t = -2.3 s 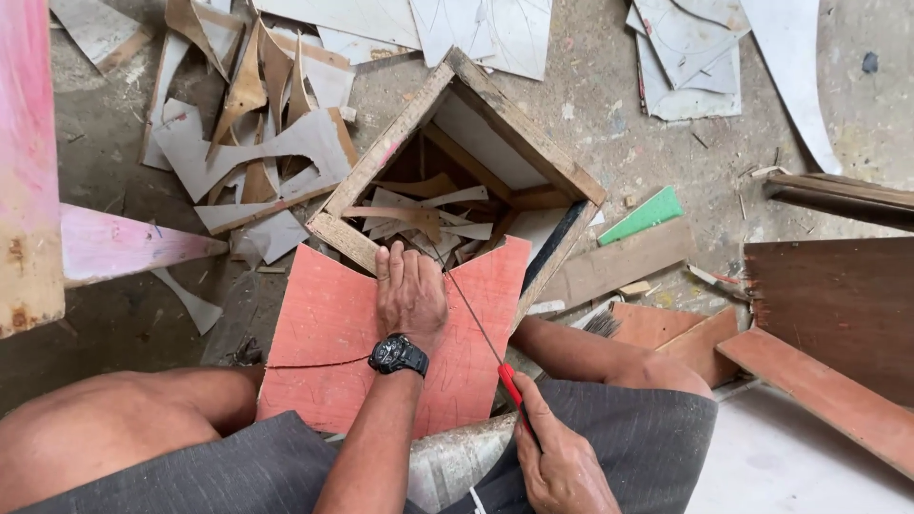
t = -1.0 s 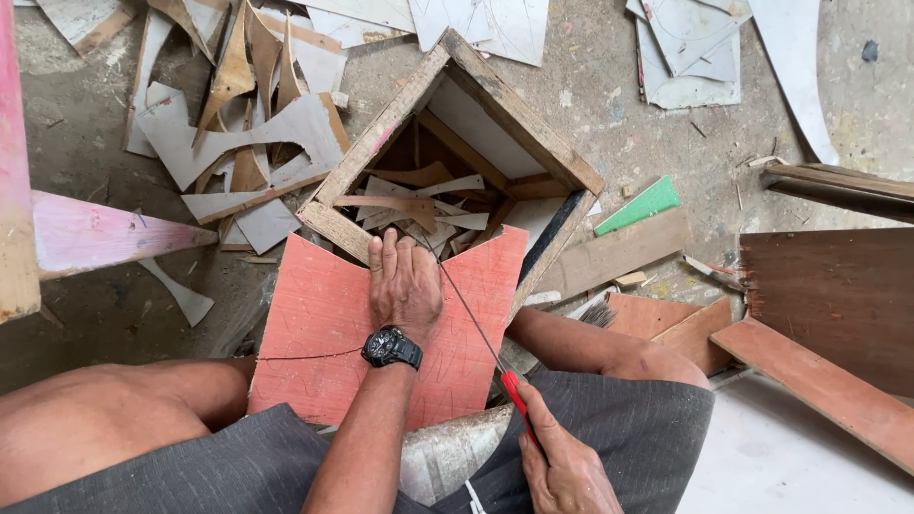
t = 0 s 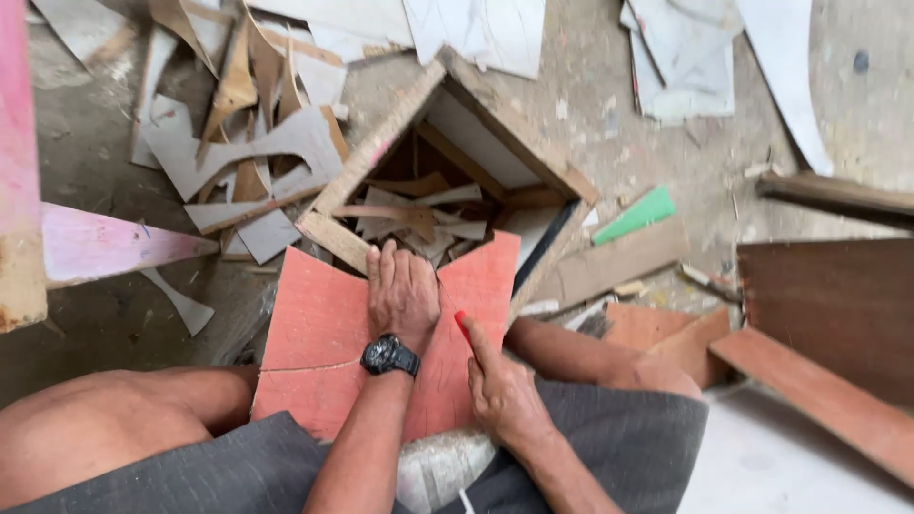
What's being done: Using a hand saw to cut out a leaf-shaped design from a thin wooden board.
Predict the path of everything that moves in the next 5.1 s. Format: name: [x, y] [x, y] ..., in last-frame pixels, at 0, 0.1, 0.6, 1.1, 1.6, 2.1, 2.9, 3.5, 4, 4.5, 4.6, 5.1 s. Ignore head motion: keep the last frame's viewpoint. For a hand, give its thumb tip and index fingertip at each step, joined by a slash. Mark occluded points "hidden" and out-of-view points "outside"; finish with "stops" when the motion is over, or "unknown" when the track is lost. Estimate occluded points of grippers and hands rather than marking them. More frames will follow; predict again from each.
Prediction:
red-handled hand saw: [461, 318] [459, 314] [468, 278] [496, 359] [497, 377] [505, 381] [456, 314] [454, 296] [472, 326] [491, 316] [498, 339] [522, 383]
right hand: [474, 365]/[462, 315] [473, 358]/[462, 312] [474, 336]/[478, 282] [509, 420]/[504, 361] [513, 434]/[505, 375] [521, 439]/[517, 379] [471, 357]/[465, 308] [468, 346]/[459, 296] [485, 373]/[479, 323] [502, 373]/[502, 314] [516, 394]/[512, 337] [547, 442]/[538, 382]

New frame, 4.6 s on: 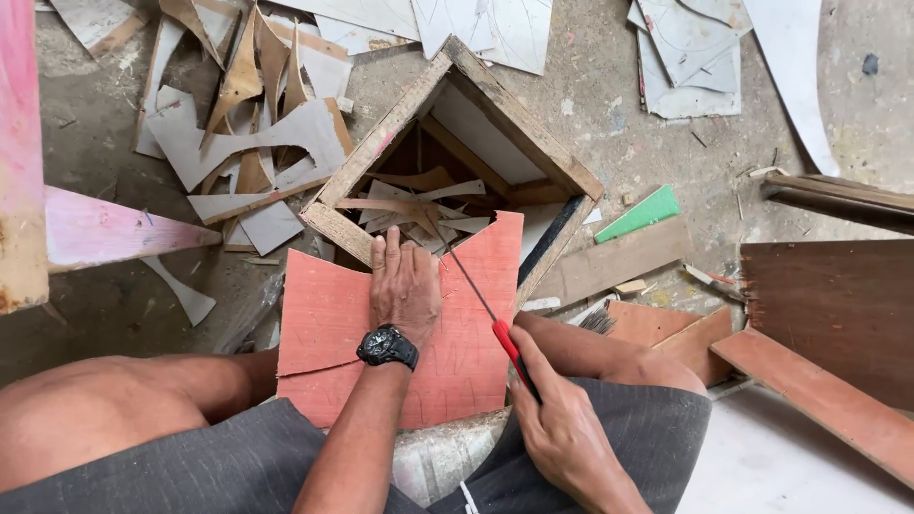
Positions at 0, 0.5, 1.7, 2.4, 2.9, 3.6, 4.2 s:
red-handled hand saw: [500, 328] [524, 373] [515, 365] [477, 306] [478, 311] [471, 314] [499, 350]
right hand: [518, 384]/[515, 327] [548, 433]/[540, 372] [540, 422]/[526, 363] [494, 342]/[478, 296] [489, 360]/[485, 309] [487, 361]/[480, 313] [513, 407]/[506, 351]

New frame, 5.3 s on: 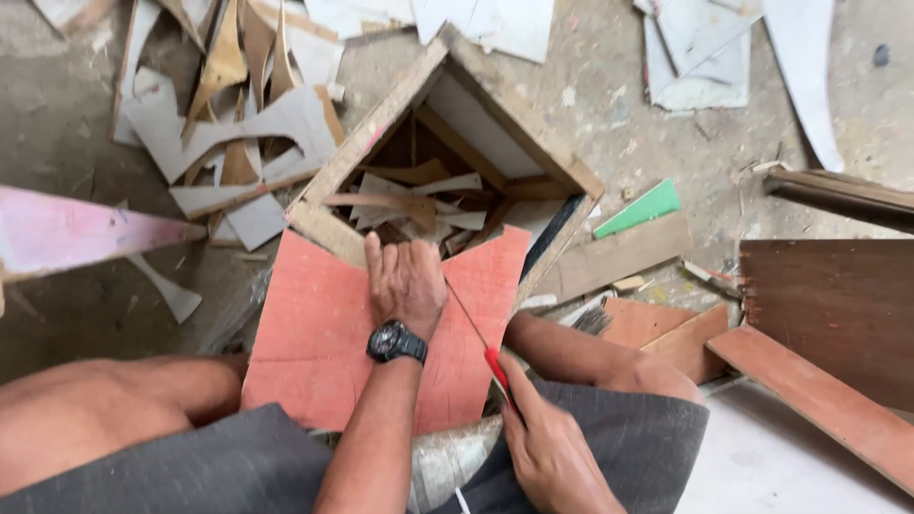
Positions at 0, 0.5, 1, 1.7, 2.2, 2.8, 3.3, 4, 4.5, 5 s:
red-handled hand saw: [491, 356] [466, 311] [516, 387] [469, 323] [472, 322] [471, 319] [515, 389] [475, 325] [476, 325] [479, 349]
thin salmon-red wooden board: [383, 337] [382, 335] [381, 329] [382, 334] [384, 330] [380, 329] [382, 337] [386, 329] [386, 331] [394, 358]
left hand: [422, 245]/[423, 264] [427, 242]/[422, 262] [419, 242]/[420, 261] [423, 244]/[419, 260] [438, 239]/[424, 258] [434, 239]/[421, 259] [432, 236]/[422, 257] [434, 235]/[422, 255] [434, 233]/[424, 259] [443, 264]/[431, 279]
right hand: [505, 402]/[491, 349] [481, 354]/[466, 306] [536, 449]/[527, 386] [483, 376]/[471, 320] [483, 376]/[475, 323] [487, 371]/[476, 323] [534, 440]/[523, 379] [491, 377]/[477, 325] [493, 376]/[481, 325] [489, 393]/[480, 345]

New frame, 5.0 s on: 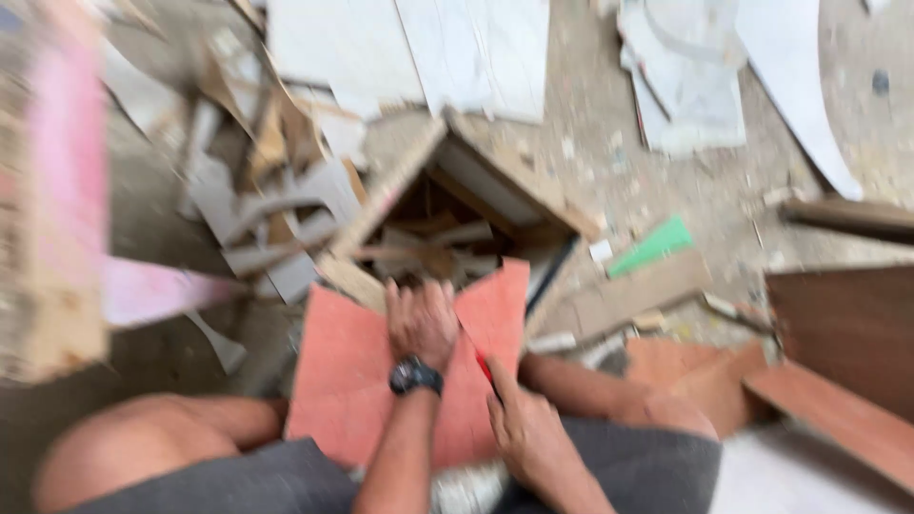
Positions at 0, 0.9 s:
red-handled hand saw: [483, 363] [524, 358]
thin salmon-red wooden board: [406, 374] [454, 368]
left hand: [446, 286]/[437, 300] [478, 340]/[467, 323]
right hand: [494, 404]/[484, 359] [538, 406]/[534, 363]

